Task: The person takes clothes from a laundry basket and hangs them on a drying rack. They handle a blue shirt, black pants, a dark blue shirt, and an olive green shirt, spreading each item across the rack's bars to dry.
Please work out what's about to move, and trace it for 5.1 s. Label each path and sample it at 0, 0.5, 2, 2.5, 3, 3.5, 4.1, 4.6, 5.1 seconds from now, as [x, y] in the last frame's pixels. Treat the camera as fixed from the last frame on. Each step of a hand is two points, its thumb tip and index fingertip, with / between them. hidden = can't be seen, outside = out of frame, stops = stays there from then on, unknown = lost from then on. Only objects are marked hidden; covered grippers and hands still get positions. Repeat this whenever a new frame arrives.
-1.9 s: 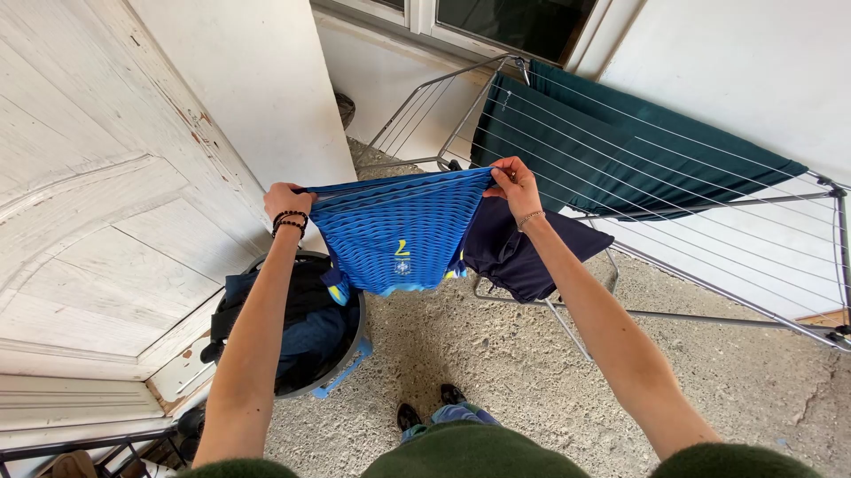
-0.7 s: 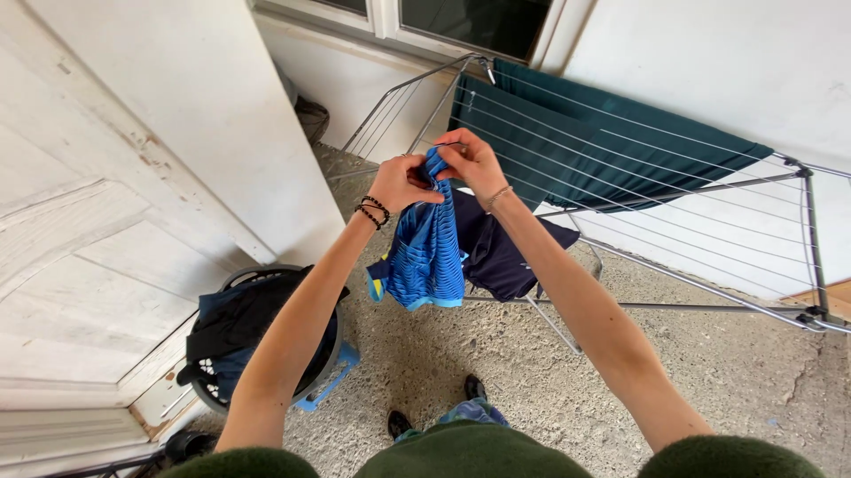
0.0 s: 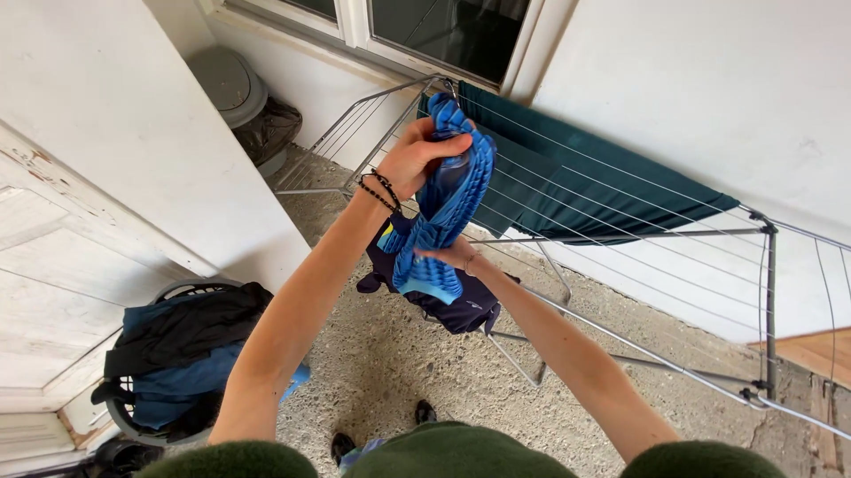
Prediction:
blue patterned jersey: [445, 199] [429, 140] [381, 144] [412, 177] [405, 158] [409, 157] [411, 186] [416, 210] [423, 213]
left hand: [479, 146]/[472, 132] [390, 91]/[387, 92] [411, 165]/[403, 157] [379, 176]/[378, 168] [355, 145]/[347, 141] [354, 126]/[354, 127] [372, 148]/[377, 168] [388, 205]/[386, 192] [378, 205]/[389, 197]
right hand: [408, 252]/[423, 231] [454, 192]/[453, 191] [400, 185]/[408, 176] [454, 180]/[452, 166] [457, 177]/[469, 201] [471, 195]/[480, 203] [467, 231]/[469, 224] [466, 243]/[473, 261] [488, 264]/[490, 279]

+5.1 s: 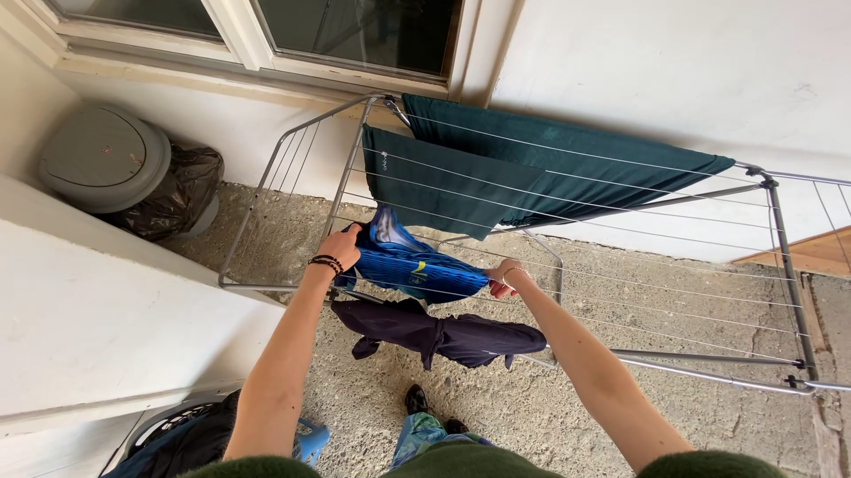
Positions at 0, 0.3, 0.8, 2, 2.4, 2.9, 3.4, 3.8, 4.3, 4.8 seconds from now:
left hand: [349, 248]/[358, 234] [352, 250]/[356, 246] [337, 240]/[327, 252] [314, 222]/[313, 226] [317, 232]/[313, 231] [316, 230]/[317, 232] [303, 239]/[305, 238] [300, 299]/[302, 296] [338, 427]/[340, 424] [297, 462]/[298, 456]
right hand: [483, 274]/[488, 288] [470, 266]/[476, 275] [466, 252]/[470, 255] [460, 243]/[472, 256] [477, 262]/[487, 256] [480, 264]/[479, 261] [479, 246]/[479, 246] [450, 238]/[448, 240] [369, 335]/[366, 336] [311, 407]/[312, 403]

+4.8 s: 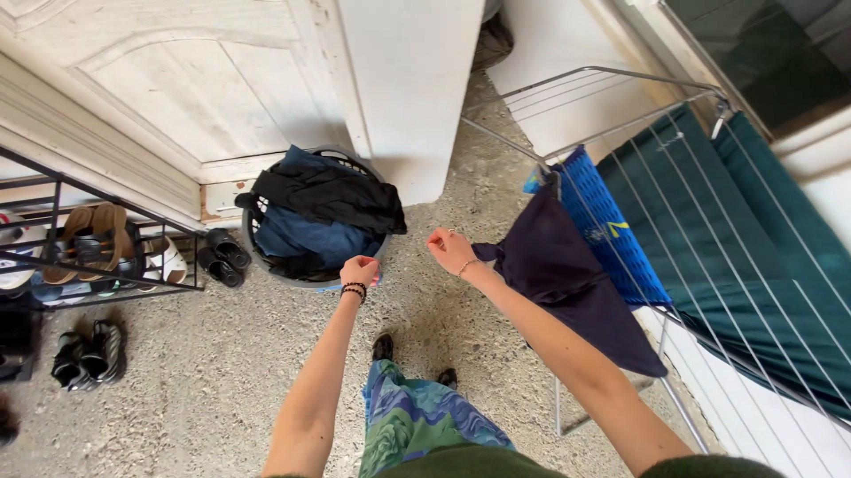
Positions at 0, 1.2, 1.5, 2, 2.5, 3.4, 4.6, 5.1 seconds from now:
black garment with small white logo: [330, 198] [330, 198] [338, 199] [324, 192] [318, 204] [347, 229] [395, 253] [485, 298]
left hand: [377, 267]/[378, 264] [380, 244]/[381, 244] [380, 243]/[380, 243] [370, 238]/[368, 251] [345, 229]/[349, 231] [368, 247]/[373, 255] [397, 187]/[398, 194] [497, 227]/[460, 206]
right hand: [429, 245]/[429, 244] [407, 254]/[407, 248] [404, 242]/[405, 245] [376, 229]/[373, 233] [340, 229]/[335, 230] [370, 233]/[377, 223] [410, 287]/[411, 252] [535, 224]/[538, 216]

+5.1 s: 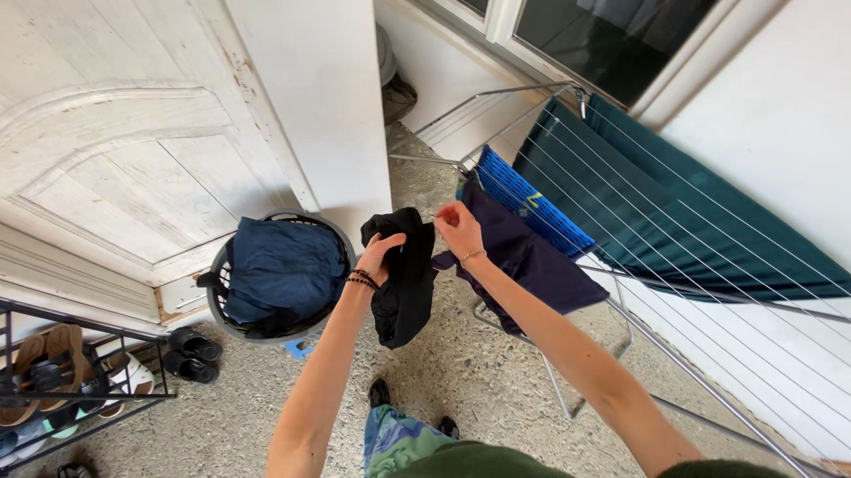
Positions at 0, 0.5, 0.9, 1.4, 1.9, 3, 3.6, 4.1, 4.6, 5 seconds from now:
black garment with small white logo: [402, 276] [461, 290] [473, 293] [498, 304] [534, 317] [624, 299] [610, 299] [589, 319] [600, 322] [603, 322]
left hand: [410, 232]/[384, 230] [481, 260]/[459, 239] [510, 244]/[478, 230] [534, 276]/[522, 248] [569, 303]/[562, 273] [610, 277]/[600, 245] [611, 285]/[604, 258] [633, 305]/[609, 284] [633, 312]/[598, 290] [624, 287]/[597, 281]
right hand: [436, 221]/[437, 216] [460, 249]/[468, 243] [497, 239]/[494, 243] [530, 243]/[527, 249] [552, 288]/[579, 254] [682, 281]/[694, 251] [666, 295]/[662, 264] [633, 321]/[624, 304] [647, 315]/[629, 312] [627, 323]/[624, 313]

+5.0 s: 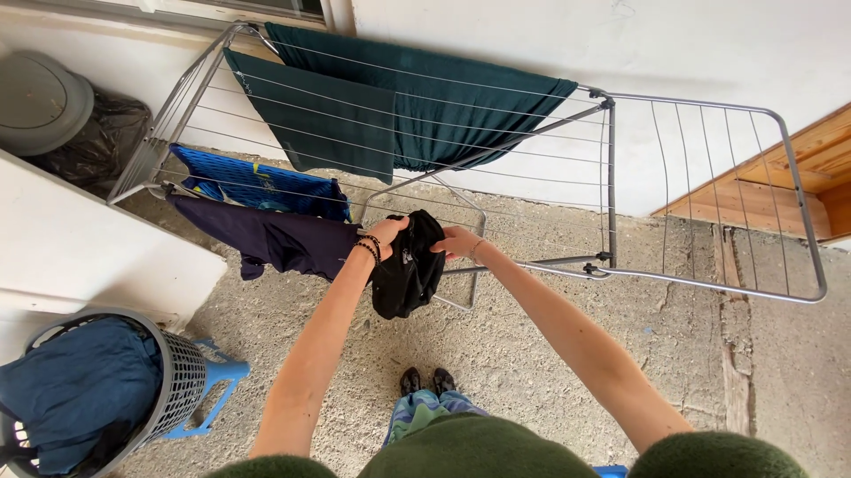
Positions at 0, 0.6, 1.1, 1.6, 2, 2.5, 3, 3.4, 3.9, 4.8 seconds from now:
black garment with small white logo: [408, 264] [442, 268] [444, 264] [450, 269] [450, 265] [456, 258] [457, 264] [459, 267] [441, 267] [436, 259]
left hand: [412, 218]/[397, 222] [391, 229]/[387, 220] [482, 252]/[467, 242] [462, 241]/[455, 234] [460, 236]/[454, 231] [457, 228]/[450, 225] [455, 248]/[453, 234] [462, 261]/[464, 254] [381, 219]/[382, 220] [382, 217]/[380, 218]
right hand: [431, 249]/[430, 238] [483, 242]/[484, 240] [474, 228]/[483, 226] [473, 248]/[470, 244] [486, 253]/[484, 244] [518, 235]/[512, 239] [534, 236]/[537, 243] [533, 254]/[543, 257] [499, 245]/[502, 245] [437, 249]/[441, 248]

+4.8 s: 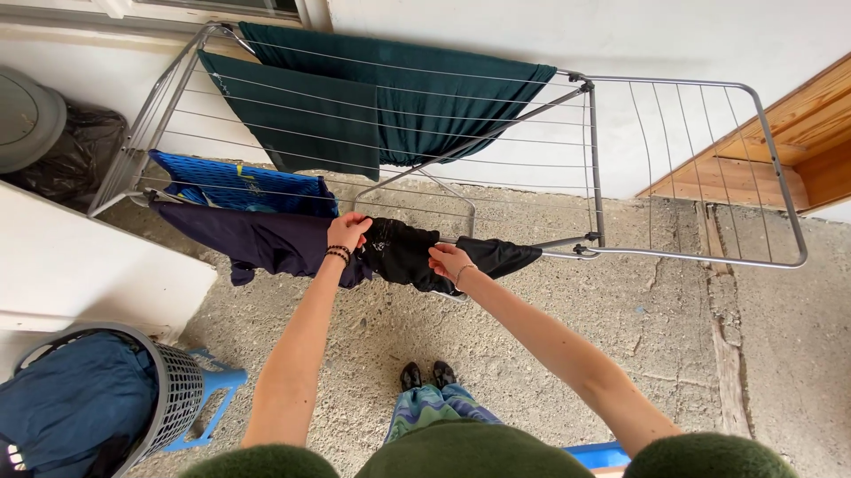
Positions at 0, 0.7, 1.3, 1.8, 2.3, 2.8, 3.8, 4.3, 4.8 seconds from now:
black garment with small white logo: [428, 258] [425, 267] [435, 275] [432, 275] [438, 269] [444, 273] [434, 268] [425, 261] [425, 261]
left hand: [372, 220]/[369, 220] [367, 235]/[359, 237] [366, 244]/[367, 234] [446, 265]/[449, 265] [441, 258]/[454, 256] [446, 237]/[446, 232] [436, 237]/[444, 234] [429, 284]/[427, 290] [387, 426]/[388, 429]
right hand: [428, 248]/[432, 246] [446, 231]/[451, 232] [455, 245]/[454, 231] [493, 274]/[488, 267] [513, 266]/[522, 257] [534, 246]/[534, 249] [521, 244]/[518, 238] [466, 256]/[464, 253] [476, 365]/[477, 369]

